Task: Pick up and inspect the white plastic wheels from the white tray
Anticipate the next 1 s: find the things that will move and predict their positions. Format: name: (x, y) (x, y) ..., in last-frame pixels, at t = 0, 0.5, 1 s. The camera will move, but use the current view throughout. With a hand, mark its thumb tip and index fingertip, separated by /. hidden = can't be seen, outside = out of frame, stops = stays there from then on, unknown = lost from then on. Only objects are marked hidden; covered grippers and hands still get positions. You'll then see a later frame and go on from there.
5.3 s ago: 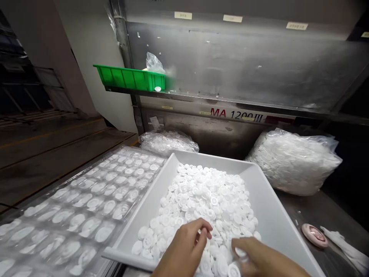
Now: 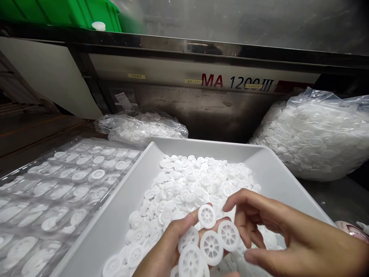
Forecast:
left hand: (204, 209)/(201, 209) (207, 215)/(208, 212) (208, 220)/(204, 211)
right hand: (245, 259)/(226, 214) (240, 258)/(227, 234) (239, 257)/(226, 231)

